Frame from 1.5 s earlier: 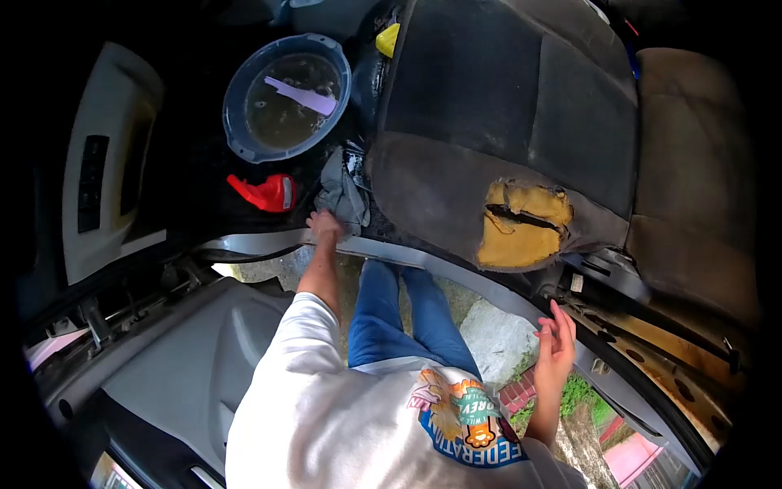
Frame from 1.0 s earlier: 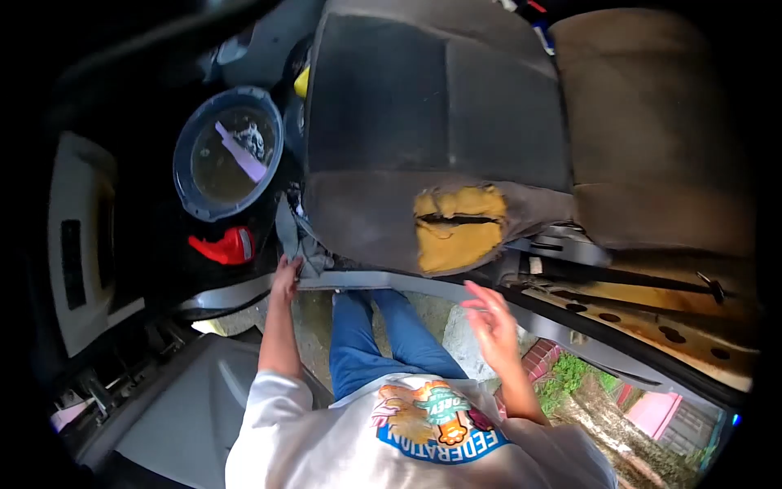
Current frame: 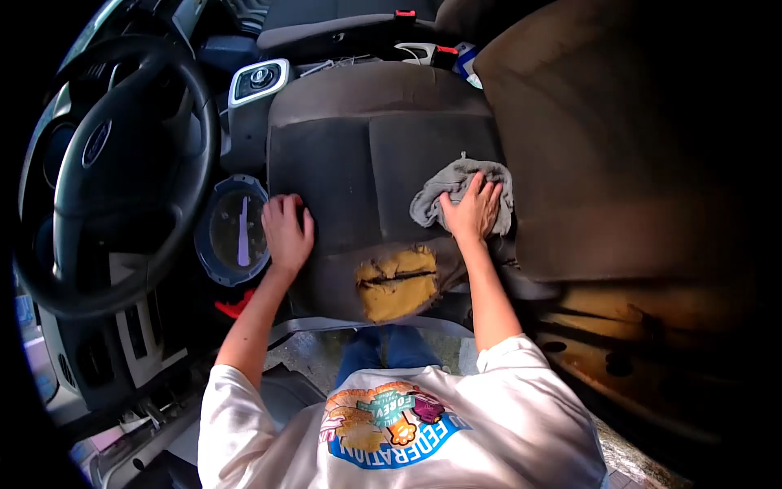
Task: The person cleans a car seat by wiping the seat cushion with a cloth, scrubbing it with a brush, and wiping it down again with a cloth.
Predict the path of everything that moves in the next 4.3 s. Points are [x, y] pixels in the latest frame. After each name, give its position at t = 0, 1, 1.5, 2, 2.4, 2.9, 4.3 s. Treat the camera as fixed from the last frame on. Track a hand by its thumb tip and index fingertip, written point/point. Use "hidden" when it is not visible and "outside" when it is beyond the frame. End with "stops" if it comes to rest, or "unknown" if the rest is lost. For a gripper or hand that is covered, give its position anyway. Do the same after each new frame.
gray cloth: [462, 196] [384, 81] [389, 92] [447, 90] [374, 92] [417, 121] [366, 92]
right hand: [445, 193]/[480, 172] [413, 89]/[415, 65] [316, 83]/[318, 71] [424, 75]/[430, 70] [385, 93]/[379, 89] [376, 125]/[382, 124] [284, 85]/[300, 83]

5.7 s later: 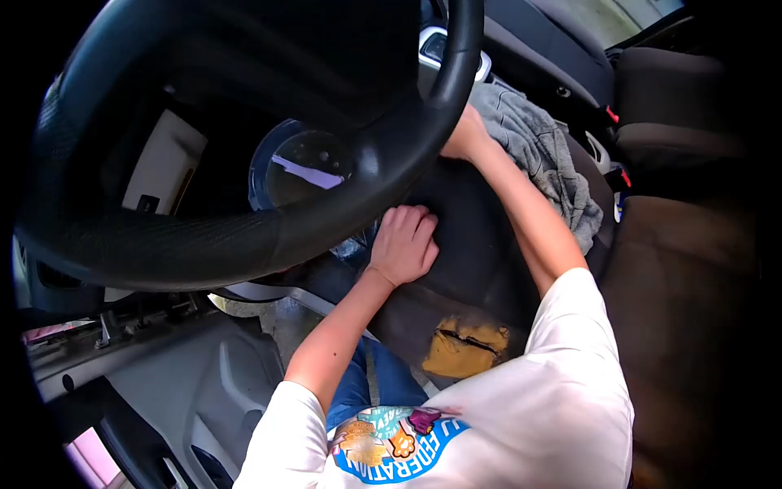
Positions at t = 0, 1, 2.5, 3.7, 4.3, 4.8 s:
gray cloth: [535, 153] [559, 192] [535, 198] [520, 292] [531, 308] [552, 288]
right hand: [422, 131]/[432, 125] [583, 219]/[582, 203] [510, 212]/[535, 191] [494, 311]/[515, 289] [512, 322]/[536, 300] [528, 294]/[558, 280]

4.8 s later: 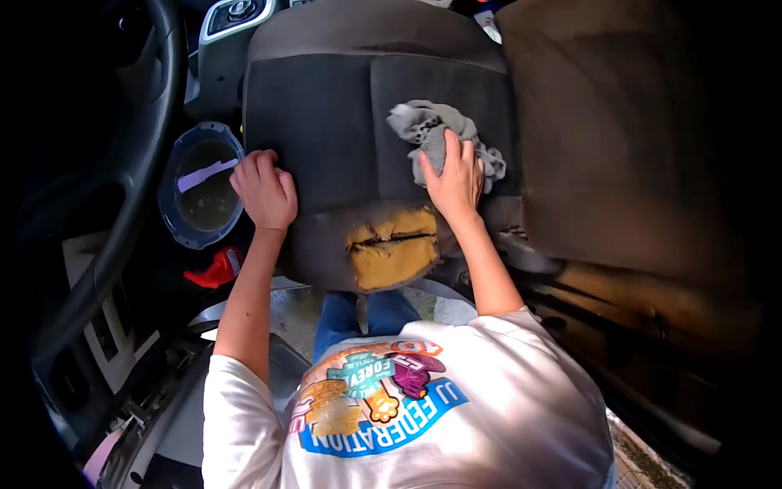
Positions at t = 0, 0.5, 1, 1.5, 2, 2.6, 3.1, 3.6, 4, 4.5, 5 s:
gray cloth: [445, 141] [455, 137] [476, 102] [463, 61] [481, 144] [442, 147] [471, 92] [318, 77] [289, 233] [258, 98] [261, 232]
left hand: [278, 168]/[274, 156] [470, 171]/[491, 145] [498, 129]/[509, 118] [491, 74]/[493, 68] [503, 191]/[504, 184] [403, 90]/[397, 69] [505, 103]/[507, 84] [315, 83]/[327, 63] [294, 248]/[303, 200] [260, 89]/[245, 72] [287, 230]/[267, 214]
right hand: [423, 161]/[447, 129] [479, 213]/[486, 203] [473, 215]/[483, 203] [466, 222]/[474, 213] [467, 223]/[475, 214] [470, 222]/[476, 215] [465, 225]/[472, 215] [472, 222]/[475, 214] stops

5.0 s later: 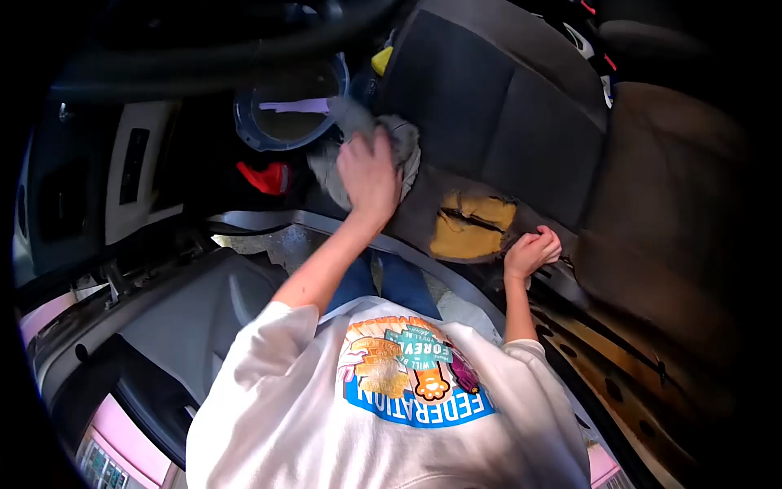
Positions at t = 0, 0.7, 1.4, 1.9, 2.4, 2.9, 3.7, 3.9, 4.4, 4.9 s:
gray cloth: [369, 153] [418, 27] [398, 77] [442, 29] outside [602, 117] [540, 64] [551, 60] [508, 24] [548, 85]
left hand: [393, 163]/[386, 139] [408, 31]/[402, 6] [385, 56]/[377, 36] [505, 65]/[502, 61] outside [613, 128]/[615, 113] [594, 122]/[596, 118] [588, 79]/[587, 77] outside/[516, 2] [477, 25]/[470, 17]
right hand: [537, 235]/[540, 229] [536, 236]/[540, 230] [535, 236]/[540, 229] [536, 236]/[540, 230] [537, 237]/[542, 229] [537, 237]/[541, 230] [537, 237]/[543, 231] [538, 236]/[543, 230] [535, 235]/[546, 228] [575, 192]/[594, 188]

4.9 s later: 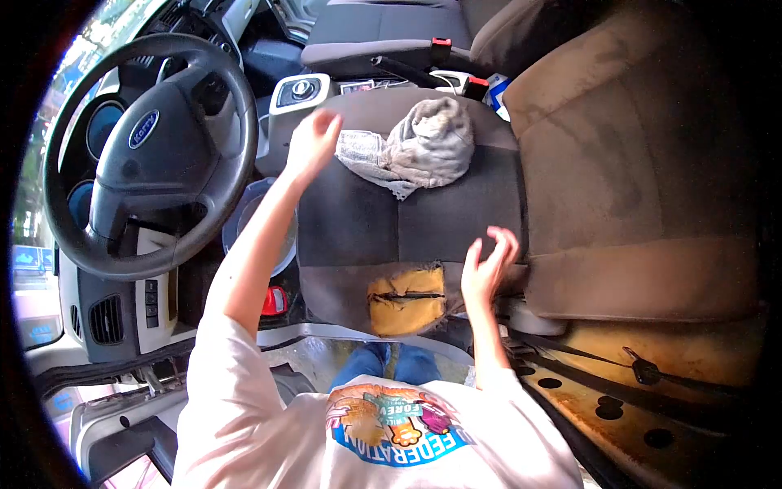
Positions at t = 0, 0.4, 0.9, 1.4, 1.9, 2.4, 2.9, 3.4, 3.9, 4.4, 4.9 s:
gray cloth: [418, 147] [406, 146] [486, 142] [497, 153] [495, 154] [476, 141] [482, 137] [448, 124] [440, 111] [409, 145] [398, 159]
purple scrub brush: [260, 235] [260, 235] [260, 235] [260, 235] [260, 235] [260, 235] [260, 235] [260, 235] [259, 229] [259, 224] [258, 218]
left hand: [332, 137]/[328, 132] [315, 163]/[308, 155] [314, 166]/[308, 155] [314, 167]/[308, 155] [314, 167]/[308, 156] [313, 168]/[308, 156] [312, 167]/[306, 156] [311, 167]/[306, 157] [314, 168]/[306, 157] [278, 202]/[277, 196] [274, 224]/[263, 219]
right hand: [478, 231]/[494, 217] [387, 157]/[390, 126] [442, 118]/[454, 107] [496, 113]/[497, 112] [490, 111]/[490, 112] [431, 88]/[447, 91] [450, 90]/[445, 91] [381, 84]/[400, 93] [333, 91]/[343, 94] [354, 152]/[355, 143] [366, 183]/[360, 169]

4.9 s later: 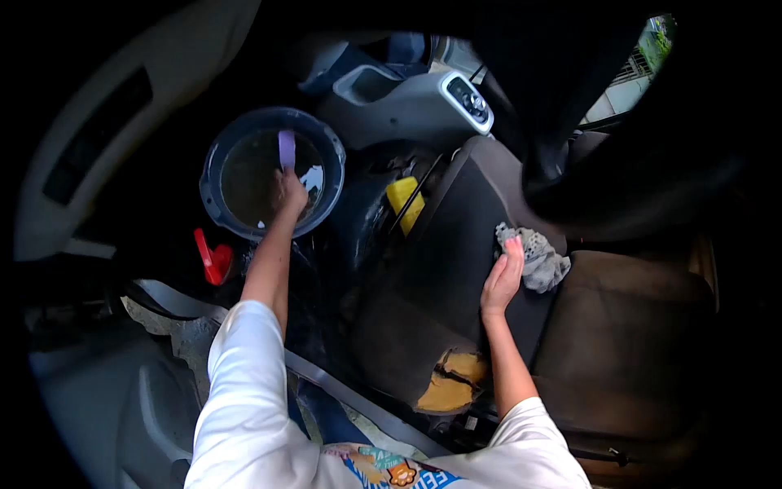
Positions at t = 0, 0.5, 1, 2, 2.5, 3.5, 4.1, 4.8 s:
gray cloth: [535, 257] [522, 255] [514, 240] stops
purple scrub brush: [287, 156] [275, 183] [308, 180] [418, 176] [433, 164] [395, 212] [379, 220] [420, 176]
left hand: [293, 178]/[283, 161] [286, 177]/[280, 167] [285, 173]/[286, 152] [418, 197]/[427, 186] [437, 182]/[443, 178] [397, 265]/[408, 217] [378, 269]/[386, 232] [422, 196]/[430, 189]
right hand: [503, 254]/[507, 238] [507, 257]/[510, 240] [511, 257]/[521, 246] [507, 253]/[517, 240] stops

